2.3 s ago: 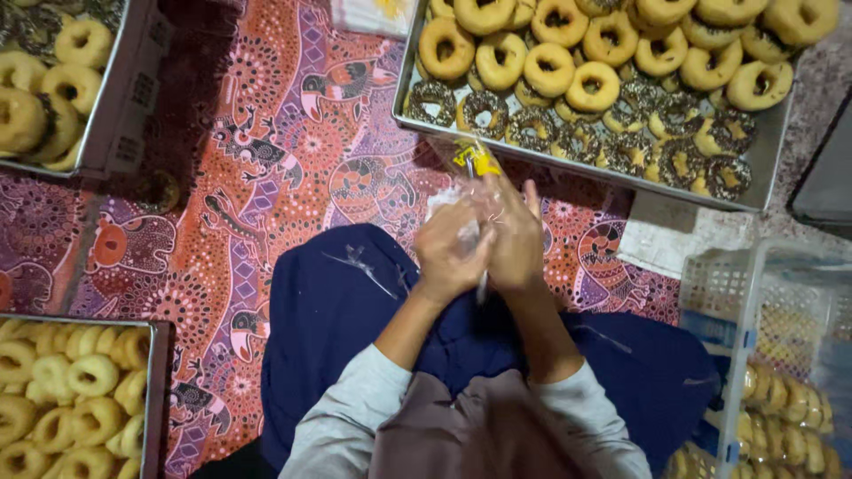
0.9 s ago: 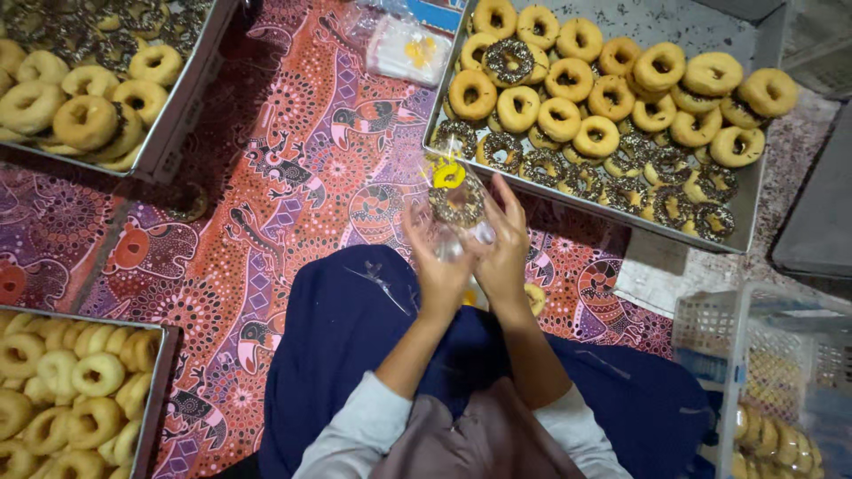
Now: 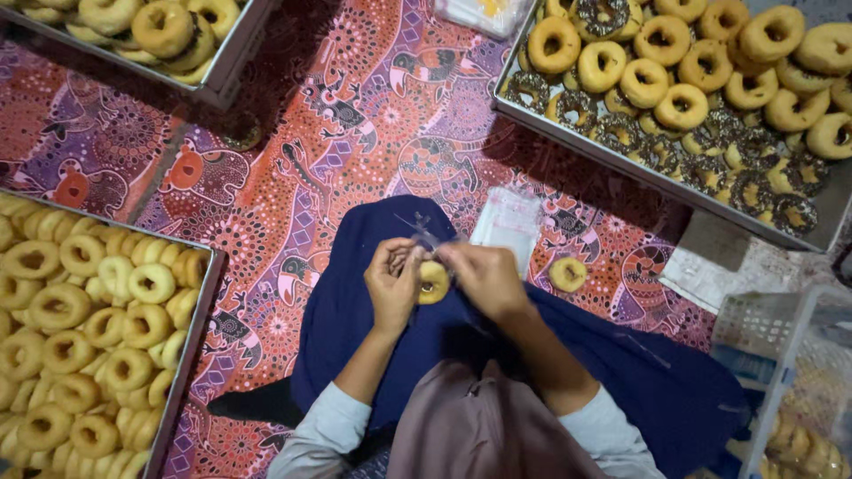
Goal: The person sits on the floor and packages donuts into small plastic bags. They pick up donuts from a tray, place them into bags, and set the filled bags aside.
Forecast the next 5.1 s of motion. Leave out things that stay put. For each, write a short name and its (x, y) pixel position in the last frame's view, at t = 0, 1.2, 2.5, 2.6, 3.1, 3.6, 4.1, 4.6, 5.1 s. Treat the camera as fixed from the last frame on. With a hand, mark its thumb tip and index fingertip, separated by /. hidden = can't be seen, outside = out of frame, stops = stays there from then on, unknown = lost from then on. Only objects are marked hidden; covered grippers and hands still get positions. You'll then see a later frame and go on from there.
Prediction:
clear plastic bag with yellow logo: (430, 273) (428, 258) (468, 244) (526, 248) hidden hidden hidden hidden hidden
chocolate sprinkle donut: (430, 282) (426, 266) (466, 245) (526, 249) (573, 265) stops
clear plastic bag with yellow logo: hidden hidden hidden hidden (524, 218) (543, 204) (569, 137) (486, 98) (483, 100)
chocolate sprinkle donut: (602, 13) (602, 13) (602, 13) (602, 13) (602, 13) (602, 13) (602, 13) (602, 13) (541, 127)
left hand: (414, 245)/(413, 241) (406, 240)/(415, 238) (460, 256)/(456, 253) (504, 240)/(499, 231) (527, 222)/(526, 214) (534, 186)/(536, 174) (554, 176)/(558, 155) (463, 78)/(467, 76) (452, 75)/(468, 63)
right hand: (449, 246)/(445, 249) (455, 241)/(439, 231) (494, 243)/(495, 235) (544, 233)/(541, 225) (539, 213)/(550, 203) (570, 187)/(576, 171) (559, 176)/(569, 136) (595, 51)/outside (537, 157)/(557, 108)

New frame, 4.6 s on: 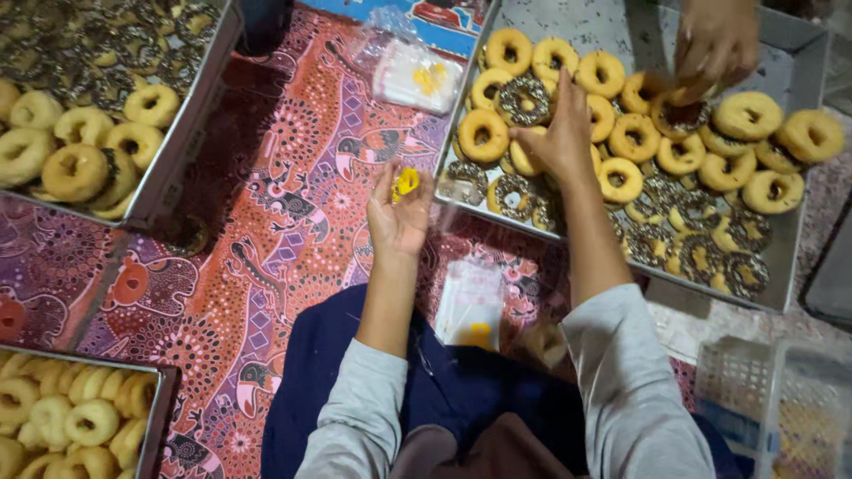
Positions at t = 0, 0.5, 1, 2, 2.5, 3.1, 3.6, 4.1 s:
clear plastic bag with yellow logo: (415, 189) (409, 196) (415, 284) (360, 374) (357, 375) (462, 327) (545, 317) (851, 415)
chocolate sprinkle donut: (524, 100) (456, 239) (419, 301) (347, 401) (352, 398) (465, 333) (554, 321) outside
left hand: (390, 172)/(393, 171) (374, 176)/(388, 164) (453, 344)/(427, 301) (337, 378)/(345, 366) (315, 360)/(336, 355) (444, 339)/(436, 339) (540, 307)/(537, 301) (471, 289)/(467, 272)
right hand: (513, 134)/(556, 78) (463, 260)/(474, 211) (440, 302)/(435, 258) (413, 327)/(406, 305) (382, 354)/(368, 344) (480, 323)/(476, 310) (557, 316)/(549, 305) (821, 404)/outside

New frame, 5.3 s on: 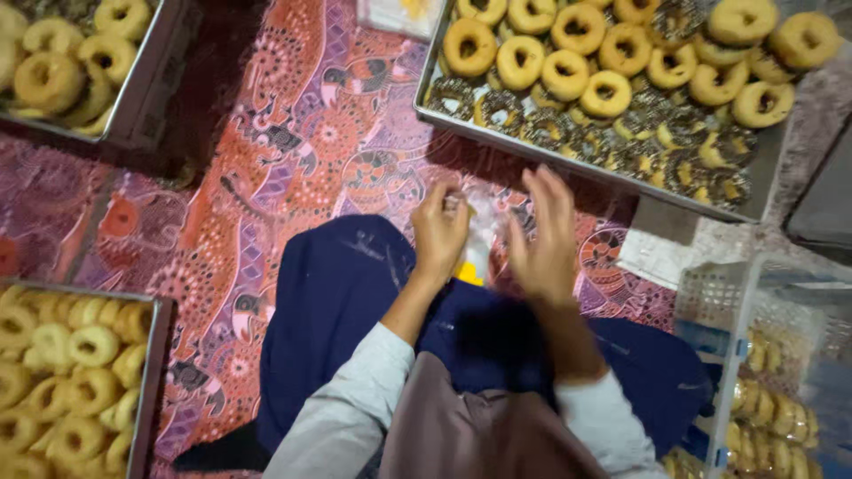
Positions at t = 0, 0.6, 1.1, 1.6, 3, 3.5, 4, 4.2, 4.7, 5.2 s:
clear plastic bag with yellow logo: (469, 233) (421, 178) (403, 160) (428, 186) (373, 312) (351, 293) (509, 241) (511, 248) (517, 266) (517, 266)
chocolate sprinkle donut: (564, 75) (564, 75) (542, 155) (441, 192) (376, 323) (356, 298) (512, 242) (513, 248) (517, 266) (517, 266)
clear plastic bag with yellow logo: hidden hidden hidden hidden hidden hidden (453, 228) (456, 229) (452, 214) (377, 175)
left hand: (462, 202)/(462, 197) (411, 160)/(405, 156) (363, 156)/(394, 144) (419, 208)/(399, 180) (318, 288)/(331, 282) (321, 303)/(326, 313) (456, 245)/(453, 231) (463, 242)/(463, 237) (453, 204)/(452, 191) (355, 161)/(346, 155)
right hand: (513, 222)/(515, 202) (522, 139)/(525, 144) (532, 163)/(557, 120) (436, 218)/(454, 173) (385, 305)/(370, 285) (380, 288)/(384, 294) (523, 231)/(526, 224) (502, 224)/(514, 211) (465, 212)/(464, 198) (442, 104)/(462, 102)

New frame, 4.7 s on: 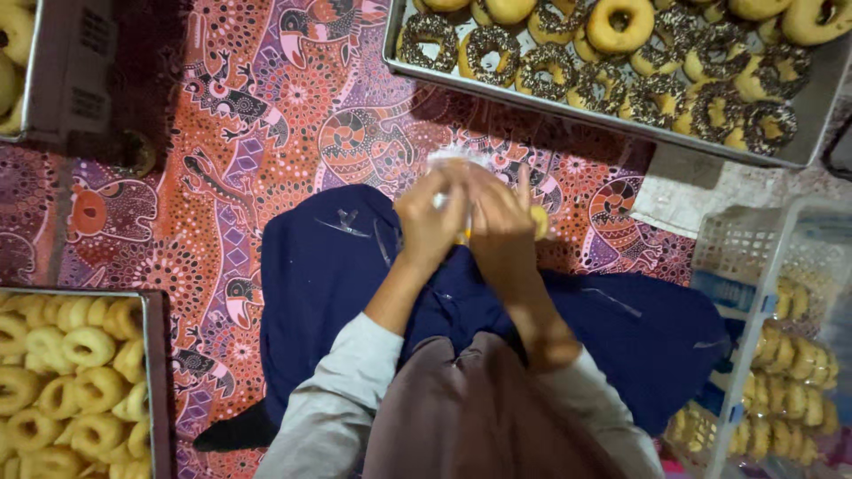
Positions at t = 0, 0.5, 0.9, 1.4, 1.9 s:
clear plastic bag with yellow logo: (455, 193) (368, 146) (354, 137) (407, 164) (365, 302)
chocolate sprinkle donut: outside outside (454, 86) (414, 186) (358, 326)
left hand: (457, 181)/(455, 165) (341, 130)/(330, 123) (309, 132)/(339, 122) (369, 184)/(403, 141) (345, 293)/(355, 282)
right hand: (470, 192)/(469, 175) (442, 55)/(466, 51) (463, 124)/(495, 51) (417, 209)/(432, 154) (382, 303)/(384, 291)

